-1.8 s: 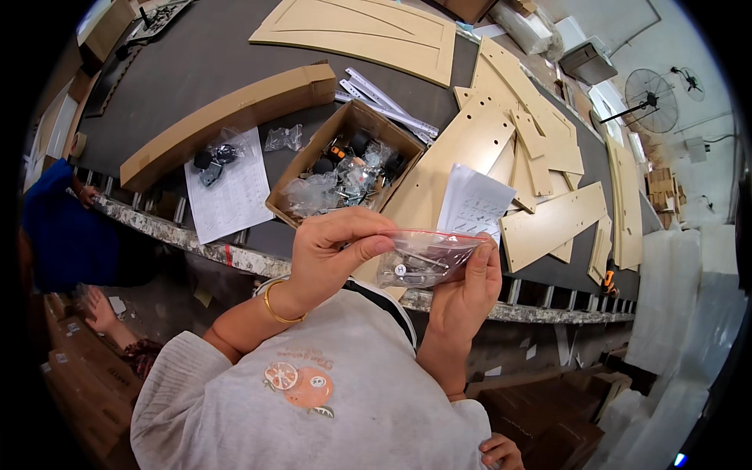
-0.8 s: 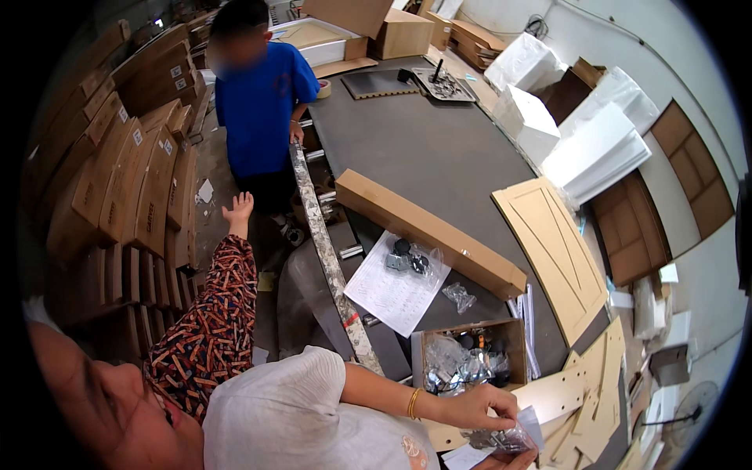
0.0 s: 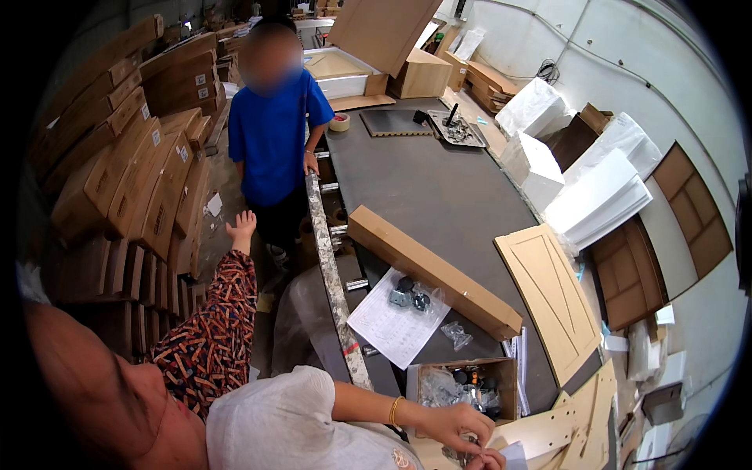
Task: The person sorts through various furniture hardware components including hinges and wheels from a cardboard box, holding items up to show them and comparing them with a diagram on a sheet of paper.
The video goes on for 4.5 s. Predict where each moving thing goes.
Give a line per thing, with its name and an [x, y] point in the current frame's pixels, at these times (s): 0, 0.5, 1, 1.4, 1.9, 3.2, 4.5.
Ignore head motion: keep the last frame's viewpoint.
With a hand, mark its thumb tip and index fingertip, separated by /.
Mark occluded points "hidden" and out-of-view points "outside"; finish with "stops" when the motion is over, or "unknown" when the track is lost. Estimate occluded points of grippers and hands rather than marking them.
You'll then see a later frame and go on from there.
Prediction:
clear zip bag of metal hinges: [466, 448] [464, 454] [460, 450] [468, 435] [472, 375] [446, 455] outside
left hand: [473, 450]/[474, 445] [375, 387]/[417, 383] [470, 452]/[474, 444] [481, 428]/[478, 429] [468, 360]/[469, 361] [454, 454]/[457, 449] [448, 457]/[450, 452]
right hand: [480, 460]/[480, 459] [481, 465]/[481, 465] [475, 460]/[478, 460] [472, 458]/[479, 457] [482, 465]/[490, 464] [459, 458]/[464, 457] outside

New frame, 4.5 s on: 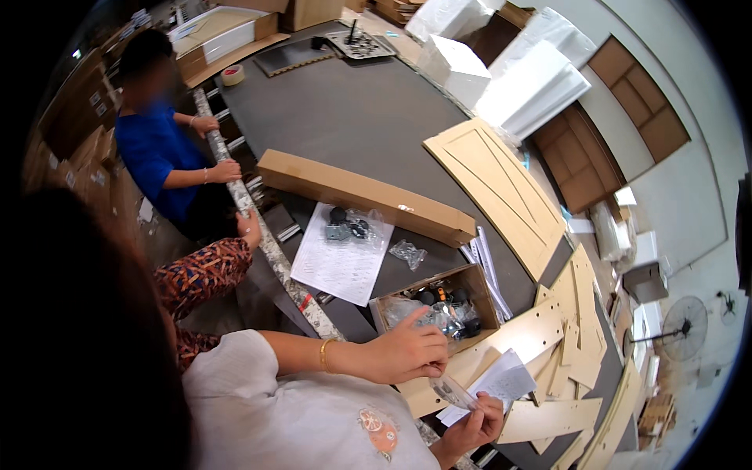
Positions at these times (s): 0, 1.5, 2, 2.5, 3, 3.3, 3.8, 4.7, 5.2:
clear zip bag of metal hinges: [454, 392] [360, 245] [373, 251] stops
black caster wheel with metal plate: hidden [429, 297] [420, 293] [410, 288] [422, 342] [430, 341] [419, 342] [409, 345] [422, 365]
black caster wheel with metal plate: hidden [407, 356] [407, 356] hidden hidden hidden hidden hidden [397, 332]
left hand: [435, 375]/[435, 368] [364, 209]/[360, 207] [415, 302]/[423, 298] [414, 304]/[423, 275] [414, 354]/[428, 334] [408, 345]/[428, 327] [404, 342]/[414, 323] [394, 347]/[405, 338] [395, 336]/[405, 328]
right hand: [480, 407]/[475, 409] [420, 371]/[426, 370] [413, 374]/[423, 371] [413, 354]/[419, 350] [425, 354]/[436, 349] [434, 359]/[436, 357] [425, 359]/[430, 356] [428, 355]/[432, 354] [446, 363]/[435, 357]

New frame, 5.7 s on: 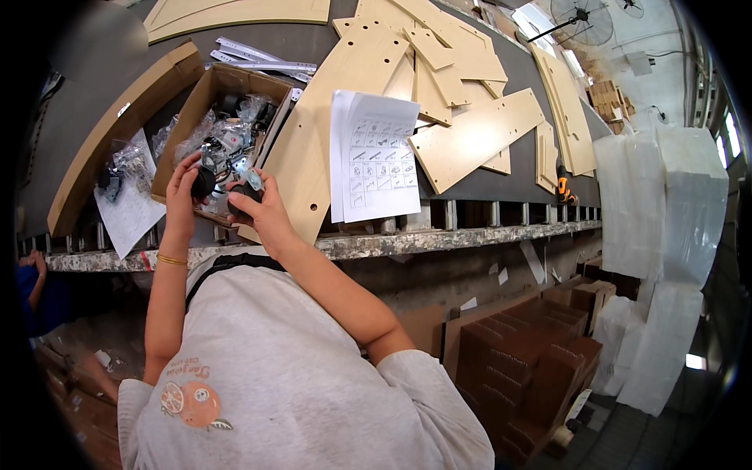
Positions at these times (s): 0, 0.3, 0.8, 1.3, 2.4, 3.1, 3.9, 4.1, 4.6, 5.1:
black caster wheel with metal plate: [244, 195] [246, 201] [268, 183] [262, 173] [295, 208] [288, 189] [311, 222] [312, 216] [278, 170] [279, 179]
black caster wheel with metal plate: [203, 183] [204, 186] [213, 182] [206, 189] [213, 195] [233, 186] stops
black caster wheel with metal plate: [231, 103] [231, 103] [231, 103] [231, 103] [231, 103] [212, 108] [233, 100] stops
black caster wheel with brake: [267, 114] [267, 114] [267, 114] [267, 114] [267, 114] [267, 114] [267, 114] [276, 117] [212, 128] [199, 148]
left hand: [192, 168]/[198, 156] [196, 168]/[211, 167] [202, 186]/[217, 160] [186, 167]/[225, 158] [217, 198]/[215, 176] [219, 120]/[202, 104] [266, 120]/[267, 105] [275, 132]/[276, 110] [225, 132]/[215, 108] [222, 151]/[208, 116]
right hand: [235, 191]/[249, 171] [243, 187]/[251, 172] [281, 162]/[259, 165] [284, 160]/[252, 169] [303, 185]/[285, 196] [300, 168]/[280, 179] [322, 202]/[303, 210] [324, 196]/[305, 202] [290, 151]/[272, 159] [288, 157]/[278, 160]

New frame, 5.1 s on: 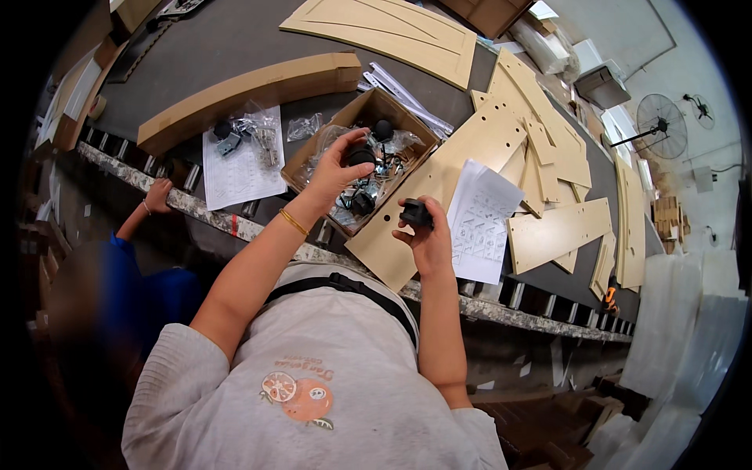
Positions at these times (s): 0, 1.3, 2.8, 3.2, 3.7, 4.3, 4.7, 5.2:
black caster wheel with metal plate: [415, 215] [377, 198] [376, 225] [367, 247] [405, 242] [388, 240] [390, 246] [417, 254]
black caster wheel with brake: [358, 157] [363, 197] [374, 218] [352, 240] [386, 228] [371, 222] [372, 225] [391, 236]
clear plastic bag: [322, 147] [322, 147] [324, 147] [326, 148] [325, 147] [348, 206] [358, 209] [363, 208]
left hand: [371, 169]/[367, 132] [352, 178]/[363, 174] [298, 152]/[302, 133] [304, 147]/[307, 131] [317, 138]/[314, 125] [359, 187]/[347, 190] [363, 194]/[357, 193] [362, 203]/[366, 196]
right hand: [431, 201]/[418, 199] [359, 203]/[381, 195] [392, 202]/[377, 204] [356, 238]/[351, 232] [411, 226]/[396, 225] [377, 238]/[370, 210] [381, 243]/[375, 203] [418, 246]/[385, 211]

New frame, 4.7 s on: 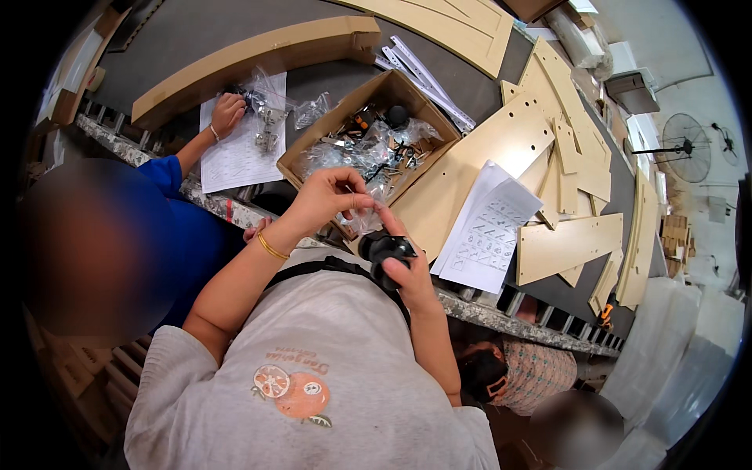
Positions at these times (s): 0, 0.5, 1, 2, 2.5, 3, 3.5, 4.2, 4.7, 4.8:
black caster wheel with metal plate: [392, 264] [420, 283] [397, 279] [377, 246] [377, 230] [398, 239] [402, 207] [374, 212] [389, 225] [384, 226]
black caster wheel with brake: [375, 247] [396, 264] [367, 266] [378, 208] [368, 204] [359, 184] [370, 188] [352, 194] [374, 193] [369, 196]
clear plastic bag: [362, 216] [366, 215] [356, 232] [370, 201] [367, 177] [376, 160] [369, 151] [363, 158] [373, 183] [367, 184]
left hand: [369, 200]/[363, 198] [368, 208]/[373, 202] [363, 211]/[357, 208] [370, 190]/[369, 197] [364, 192]/[377, 186] [366, 198]/[366, 170] [370, 211]/[360, 174] [362, 203]/[341, 188] [364, 190]/[374, 185] [366, 193]/[374, 188]
right hand: [383, 263]/[382, 211] [421, 282]/[391, 226] [408, 269]/[365, 235] [363, 240]/[376, 202] [366, 223]/[365, 188] [388, 228]/[384, 208] [393, 192]/[399, 189] [363, 204]/[367, 196] [386, 201]/[389, 201] [382, 202]/[385, 205]

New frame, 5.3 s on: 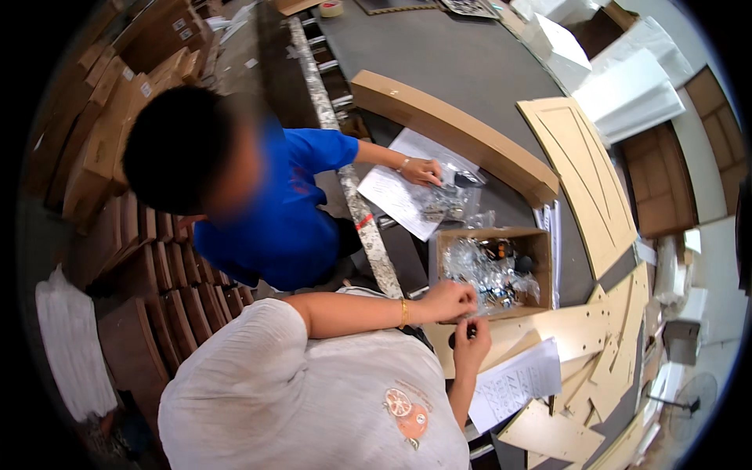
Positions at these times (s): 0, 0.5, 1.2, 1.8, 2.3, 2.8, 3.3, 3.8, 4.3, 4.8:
black caster wheel with metal plate: [459, 337] [466, 340] [471, 317] [477, 302] [472, 307] hidden hidden hidden hidden hidden
clear plastic bag: [475, 308] [474, 310] [477, 305] [478, 293] [466, 293] [495, 289] hidden hidden hidden hidden
left hand: [473, 305]/[471, 300] [466, 307]/[466, 302] [466, 308]/[473, 303] [464, 300]/[468, 296] [455, 280]/[459, 277] [476, 291]/[476, 283] [482, 294]/[482, 287] [446, 209]/[440, 206] [478, 302]/[482, 293] [455, 309]/[470, 296]
right hand: [467, 322]/[470, 325] [484, 324]/[489, 320] [485, 317]/[484, 317] [459, 313]/[471, 303] [463, 330]/[468, 302] [482, 318]/[484, 314] [491, 326]/[492, 307] [500, 321]/[502, 306] [491, 318]/[494, 304] [472, 329]/[474, 326]

